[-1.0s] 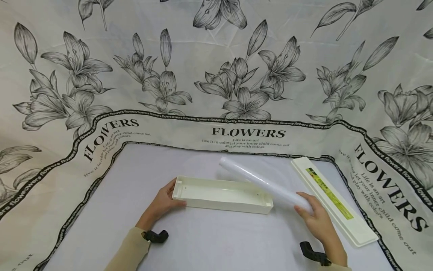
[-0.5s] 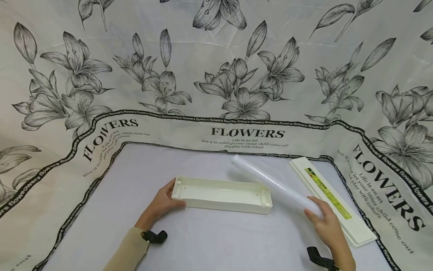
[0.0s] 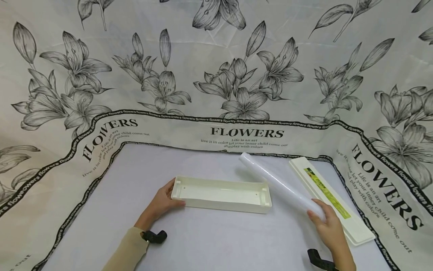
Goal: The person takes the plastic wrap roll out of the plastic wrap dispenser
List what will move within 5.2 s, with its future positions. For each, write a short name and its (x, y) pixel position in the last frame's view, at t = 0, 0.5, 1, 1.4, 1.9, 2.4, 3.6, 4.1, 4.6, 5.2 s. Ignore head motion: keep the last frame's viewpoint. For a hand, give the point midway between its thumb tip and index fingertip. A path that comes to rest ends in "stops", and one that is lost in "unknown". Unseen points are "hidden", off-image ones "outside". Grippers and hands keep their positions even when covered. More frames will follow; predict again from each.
plastic wrap roll: (283, 187) (286, 187) (293, 188) (299, 190) (303, 192) stops
right hand: (316, 204) (317, 205) (324, 208) (330, 211) (334, 214) (335, 215) (330, 214) stops

